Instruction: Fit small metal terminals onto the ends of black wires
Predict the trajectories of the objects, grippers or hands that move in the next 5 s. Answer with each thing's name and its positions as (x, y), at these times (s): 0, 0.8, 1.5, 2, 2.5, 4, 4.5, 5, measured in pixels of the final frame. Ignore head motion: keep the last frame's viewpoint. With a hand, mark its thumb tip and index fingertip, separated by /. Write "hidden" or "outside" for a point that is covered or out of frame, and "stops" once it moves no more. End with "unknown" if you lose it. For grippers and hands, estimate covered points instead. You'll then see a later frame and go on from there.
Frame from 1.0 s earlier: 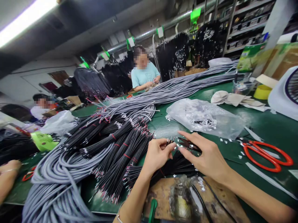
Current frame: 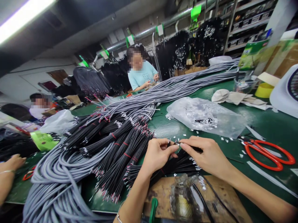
small dark metal snips: (192, 147) (195, 145) (193, 143) (191, 144) (201, 134) (189, 148) (193, 144) (193, 145)
handful of short black wires: (167, 145) (169, 149) (174, 151) (171, 151) (167, 145) (165, 147) (165, 148) (168, 147)
left hand: (180, 146)/(174, 152) (186, 153)/(179, 155) (189, 157)/(184, 157) (185, 156)/(181, 160) (176, 144)/(176, 152) (176, 145)/(168, 150) (178, 150)/(176, 154) (182, 151)/(177, 152)
right hand: (183, 145)/(178, 143) (183, 144)/(184, 148) (184, 147)/(190, 154) (182, 148)/(187, 153) (196, 132)/(190, 128) (180, 145)/(174, 140) (182, 144)/(177, 139) (181, 143)/(185, 150)

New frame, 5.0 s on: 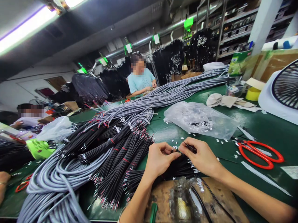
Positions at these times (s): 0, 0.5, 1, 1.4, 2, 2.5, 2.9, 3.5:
small dark metal snips: (190, 147) (187, 149) (187, 150) (188, 153) (187, 149) (186, 150) (185, 149) (190, 133)
handful of short black wires: (166, 151) (164, 150) (162, 151) (162, 151) (167, 153) (166, 153) (166, 153) (165, 163)
left hand: (180, 154)/(175, 155) (176, 150)/(174, 151) (176, 150)/(172, 153) (176, 151)/(173, 152) (181, 158)/(179, 157) (179, 156)/(179, 156) (179, 154)/(173, 155) (170, 175)/(167, 153)
right hand: (179, 146)/(183, 153) (180, 146)/(174, 142) (176, 150)/(172, 142) (178, 150)/(172, 148) (178, 147)/(181, 153) (181, 150)/(176, 152) (180, 150)/(180, 154) (191, 133)/(186, 129)

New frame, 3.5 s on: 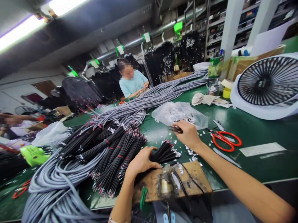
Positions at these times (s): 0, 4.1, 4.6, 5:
small dark metal snips: (176, 129) (162, 131) (164, 131) (169, 134)
right hand: (177, 128)/(173, 125) (162, 133)/(163, 130) (164, 134)/(164, 130) (166, 136)/(165, 131)

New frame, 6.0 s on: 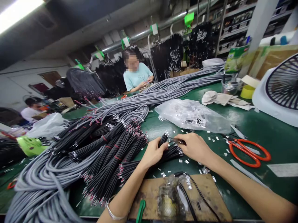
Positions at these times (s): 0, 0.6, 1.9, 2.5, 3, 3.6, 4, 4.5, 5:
small dark metal snips: (178, 141) (185, 137) (187, 145) (185, 148) (186, 146) (189, 144) (186, 144) stops
handful of short black wires: (162, 142) (155, 141) (161, 149) (159, 149) (159, 149) (157, 147) (161, 150) (161, 145) (164, 147)
left hand: (167, 143)/(166, 147) (164, 136)/(164, 140) (172, 144)/(171, 148) (171, 144)/(169, 147) (172, 144)/(169, 148) (169, 143)/(171, 153) (176, 148)/(172, 155) (171, 141)/(172, 143) (176, 147)/(173, 153)
right hand: (178, 141)/(173, 141) (180, 140)/(176, 142) (176, 142)/(170, 140) (174, 145)/(168, 142) (175, 144)/(171, 140) (176, 144)/(171, 140) (174, 143)/(178, 149) unknown

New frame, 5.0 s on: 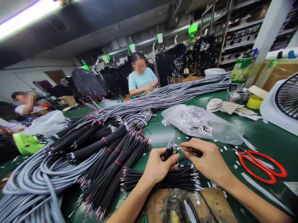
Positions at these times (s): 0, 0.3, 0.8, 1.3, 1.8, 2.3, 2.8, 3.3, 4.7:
small dark metal snips: (192, 151) (193, 153) (193, 154) (194, 150) (189, 150) (198, 145) (194, 149) (193, 153) (194, 153)
left hand: (182, 155)/(178, 161) (179, 152)/(176, 159) (180, 152)/(174, 156) (179, 153)/(178, 166) (184, 159)/(174, 162) (176, 148)/(177, 154) (180, 155)/(176, 160) (178, 155)/(170, 158) (178, 154)/(172, 157)
right hand: (184, 149)/(179, 149) (183, 152)/(176, 150) (181, 150)/(175, 148) (181, 150)/(178, 148) (178, 151)/(181, 158) (195, 142)/(187, 138) (184, 148)/(180, 147) (180, 151)/(175, 148) (182, 148)/(184, 157)

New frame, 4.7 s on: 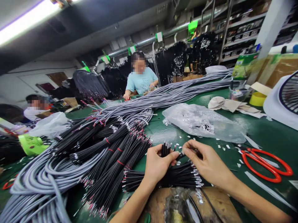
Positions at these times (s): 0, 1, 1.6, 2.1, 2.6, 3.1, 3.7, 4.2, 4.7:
small dark metal snips: (197, 152) (193, 152) (195, 153) (193, 152) (209, 135) (191, 151) (192, 154) (193, 155) (192, 152)
handful of short black wires: (165, 152) (165, 152) (166, 152) (167, 155) (167, 151) (169, 154) (165, 153) (166, 153) (169, 158)
left hand: (180, 153)/(174, 156) (179, 150)/(174, 154) (178, 150)/(176, 158) (186, 160)/(175, 162) (178, 148)/(178, 153) (182, 156)/(180, 160) (178, 152)/(173, 154) (179, 153)/(176, 160) (188, 162)/(181, 167)
right hand: (184, 147)/(186, 156) (181, 149)/(176, 142) (183, 148)/(178, 149) (180, 149)/(185, 157) (200, 134)/(195, 130) (183, 151)/(177, 150) (180, 150)/(175, 146) (181, 152)/(175, 151) (179, 152)/(183, 159)

